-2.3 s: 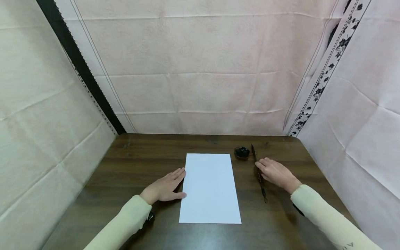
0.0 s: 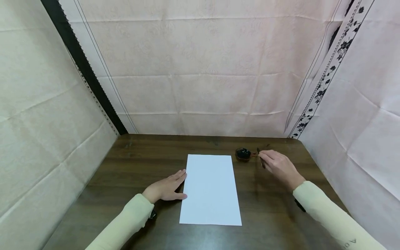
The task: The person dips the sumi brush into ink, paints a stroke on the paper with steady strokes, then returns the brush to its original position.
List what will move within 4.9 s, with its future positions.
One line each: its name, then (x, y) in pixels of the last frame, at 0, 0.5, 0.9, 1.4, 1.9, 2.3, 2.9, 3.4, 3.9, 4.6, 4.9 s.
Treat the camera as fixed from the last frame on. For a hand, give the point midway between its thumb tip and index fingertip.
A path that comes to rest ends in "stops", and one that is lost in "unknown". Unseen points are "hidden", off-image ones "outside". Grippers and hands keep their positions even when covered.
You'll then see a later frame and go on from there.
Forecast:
dark sumi brush: (261, 159) (270, 134) (271, 126) (265, 130) (260, 136) (258, 139) (257, 139) (260, 138) (264, 138) (264, 137) (262, 134)
right hand: (259, 156) (263, 135) (265, 130) (260, 133) (255, 140) (253, 143) (252, 142) (256, 142) (260, 142) (261, 138) (258, 136)

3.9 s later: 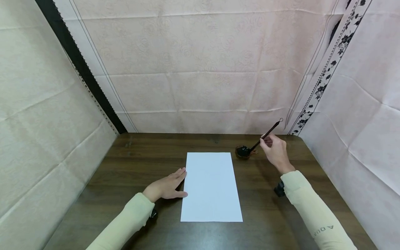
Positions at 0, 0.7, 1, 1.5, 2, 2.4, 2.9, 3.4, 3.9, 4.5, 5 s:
dark sumi brush: (264, 136) (264, 134) (262, 132) (259, 134) (259, 135) (262, 135) (262, 135) (261, 131) (248, 131) (223, 145) (208, 150)
right hand: (260, 139) (260, 136) (258, 134) (255, 137) (257, 137) (258, 137) (260, 137) (257, 133) (243, 135) (218, 149) (203, 155)

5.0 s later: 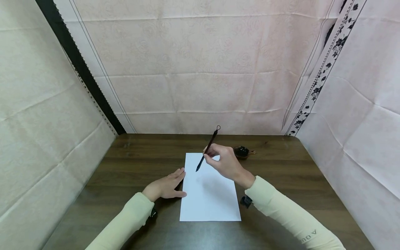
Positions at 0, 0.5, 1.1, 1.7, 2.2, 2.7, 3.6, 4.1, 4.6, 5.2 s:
dark sumi brush: (207, 150) (201, 155) (200, 161) (200, 162) (203, 162) (207, 163) (219, 162) (224, 161) (230, 161) (239, 146)
right hand: (203, 155) (197, 160) (196, 166) (196, 167) (198, 167) (204, 168) (216, 168) (221, 167) (226, 166) (234, 150)

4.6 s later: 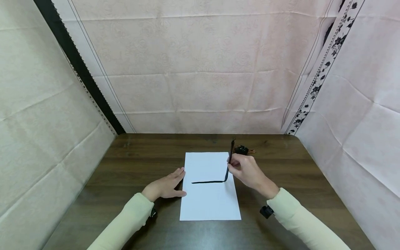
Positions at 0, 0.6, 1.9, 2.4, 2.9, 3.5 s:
dark sumi brush: (229, 160) (238, 145) (260, 141) (261, 149) (259, 157) (257, 165)
right hand: (226, 165) (234, 149) (257, 138) (258, 147) (257, 156) (256, 163)

